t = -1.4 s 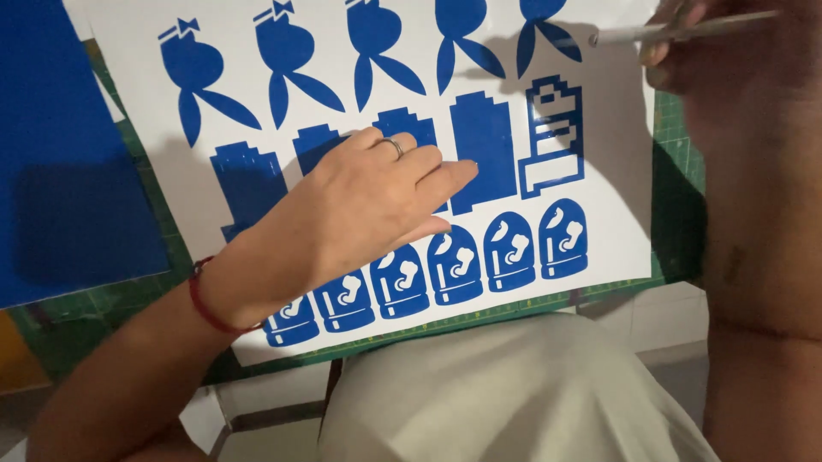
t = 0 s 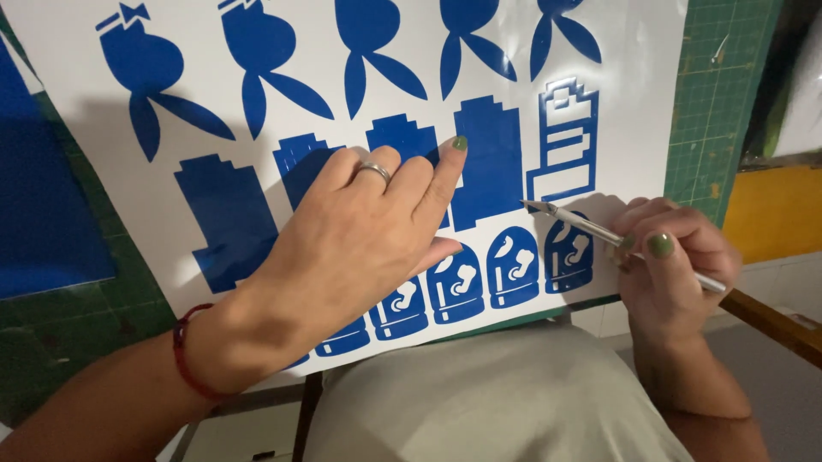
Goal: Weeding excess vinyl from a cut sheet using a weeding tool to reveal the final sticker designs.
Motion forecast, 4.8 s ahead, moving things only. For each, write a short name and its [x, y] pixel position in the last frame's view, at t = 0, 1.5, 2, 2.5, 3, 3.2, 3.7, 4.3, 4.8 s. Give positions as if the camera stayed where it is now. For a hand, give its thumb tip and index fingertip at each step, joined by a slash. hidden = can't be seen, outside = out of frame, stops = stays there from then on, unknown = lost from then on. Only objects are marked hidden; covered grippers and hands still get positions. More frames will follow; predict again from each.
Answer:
silver craft knife: [619, 241] [608, 242] [607, 238] [603, 227] [600, 224] [593, 228] [558, 243] [547, 242] [554, 237]
wad of blue vinyl scraps: hidden hidden [456, 197] [409, 183] [432, 189] [432, 198] hidden hidden hidden
left hand: [459, 242]/[453, 144] [434, 215]/[476, 190] [480, 207]/[434, 168] [427, 190]/[445, 153] [439, 189]/[450, 172] [445, 203]/[444, 178] [420, 178]/[436, 168] [440, 202]/[454, 159] [444, 207]/[462, 154]
right hand: [652, 235]/[634, 248] [645, 244]/[624, 250] [643, 247]/[621, 246] [639, 235]/[617, 233] [629, 234]/[610, 228] [622, 242]/[603, 233] [571, 262]/[562, 251] [552, 254]/[540, 247] [551, 258]/[550, 244]

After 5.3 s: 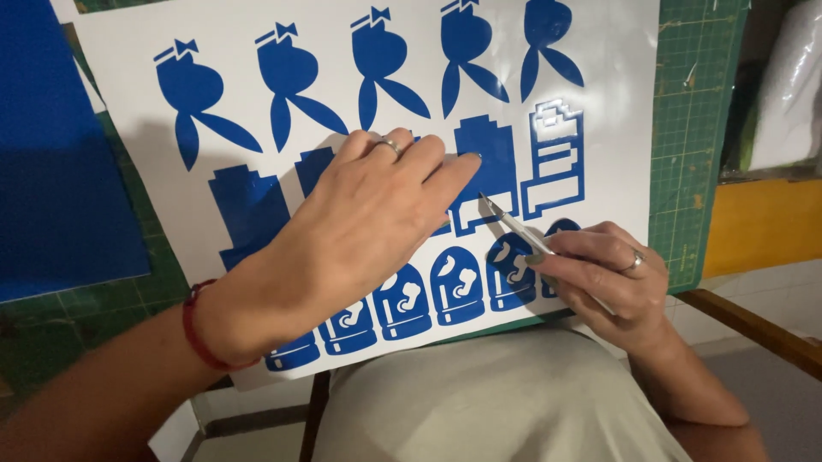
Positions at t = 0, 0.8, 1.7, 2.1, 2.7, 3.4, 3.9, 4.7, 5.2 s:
silver craft knife: [545, 252] [554, 256] [560, 245] [552, 240] [553, 240] [593, 210] [587, 206] [584, 208] [574, 208]
wad of blue vinyl scraps: hidden hidden [486, 159] [492, 145] [468, 126] [473, 119] hidden hidden hidden
left hand: [424, 214]/[466, 164] [464, 181]/[489, 160] [487, 140]/[501, 115] [492, 145]/[501, 120] [461, 106]/[495, 127] [520, 162]/[492, 111] [476, 144]/[497, 118] [457, 149]/[467, 128] [469, 158]/[488, 114]
right hand: [552, 268]/[541, 258] [566, 268]/[550, 258] [567, 273]/[558, 255] [558, 261]/[550, 243] [561, 263]/[552, 244] [612, 222]/[593, 205] [606, 216]/[586, 197] [603, 218]/[583, 202] [593, 223]/[570, 201]

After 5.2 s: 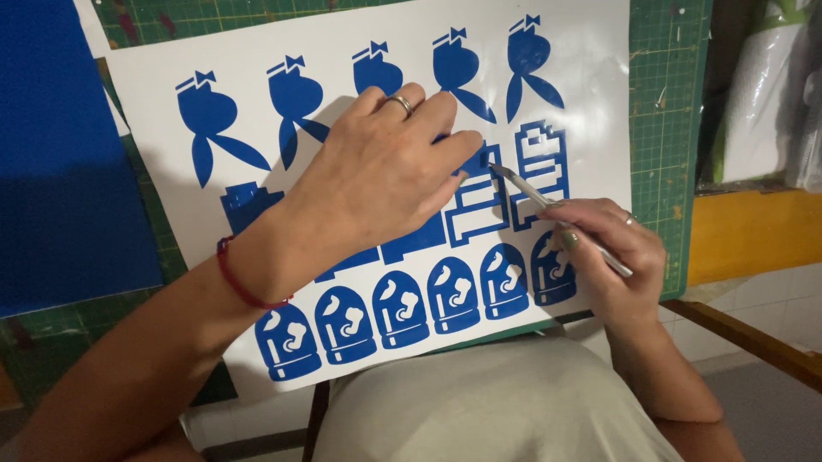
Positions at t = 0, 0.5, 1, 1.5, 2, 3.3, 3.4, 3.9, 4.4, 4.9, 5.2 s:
silver craft knife: [559, 217] [579, 216] [564, 223] [612, 178] [606, 177] [597, 171] [598, 174] [584, 186] [576, 196] stops
left hand: [459, 171]/[475, 132] [462, 144]/[472, 142] [462, 157]/[488, 146] [466, 146]/[478, 151] [467, 149]/[479, 145] stops
right hand: [577, 230]/[555, 211] [596, 225]/[575, 211] [575, 234]/[554, 213] [638, 150]/[625, 179] [630, 153]/[612, 174] [636, 162]/[615, 172] [636, 178]/[617, 171] [613, 185]/[591, 176] [603, 202]/[580, 189] [587, 210]/[579, 195] [590, 206]/[579, 190]

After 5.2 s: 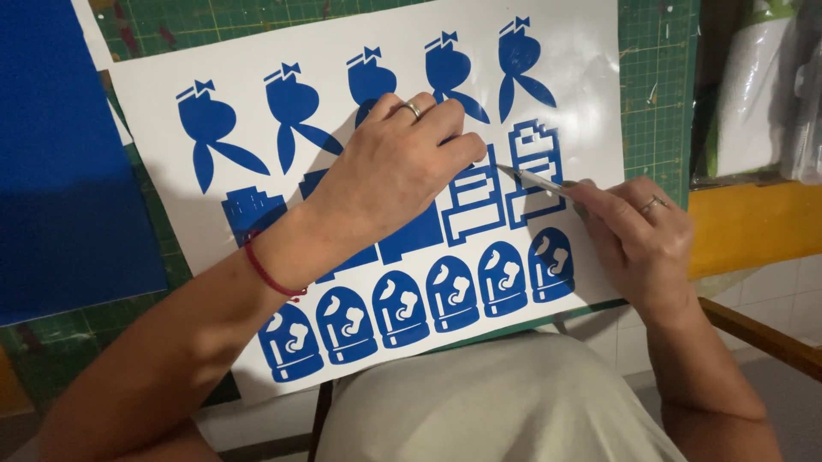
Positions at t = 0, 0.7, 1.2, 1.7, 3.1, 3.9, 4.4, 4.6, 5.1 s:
silver craft knife: [570, 194] [570, 190] [572, 187] [500, 223] [514, 190] [532, 194] [528, 194] [528, 193] [529, 200]
wad of blue vinyl scraps: hidden [455, 158] [391, 87] [382, 106] [353, 161] [361, 179] [368, 188] [373, 186] [379, 190]
left hand: [462, 147]/[473, 143] [449, 147]/[459, 137] [444, 102]/[425, 80] [411, 114]/[420, 96] [358, 167]/[375, 154] [366, 185]/[376, 174] [379, 196]/[384, 185] [375, 193]/[389, 178] [380, 199]/[395, 177]
right hand: [588, 204]/[577, 188] [582, 201]/[574, 184] [595, 200]/[583, 186] [533, 248]/[513, 223] [555, 192]/[537, 197] [577, 180]/[564, 201] [570, 180]/[562, 203] [568, 182]/[557, 203] [573, 187]/[565, 207]

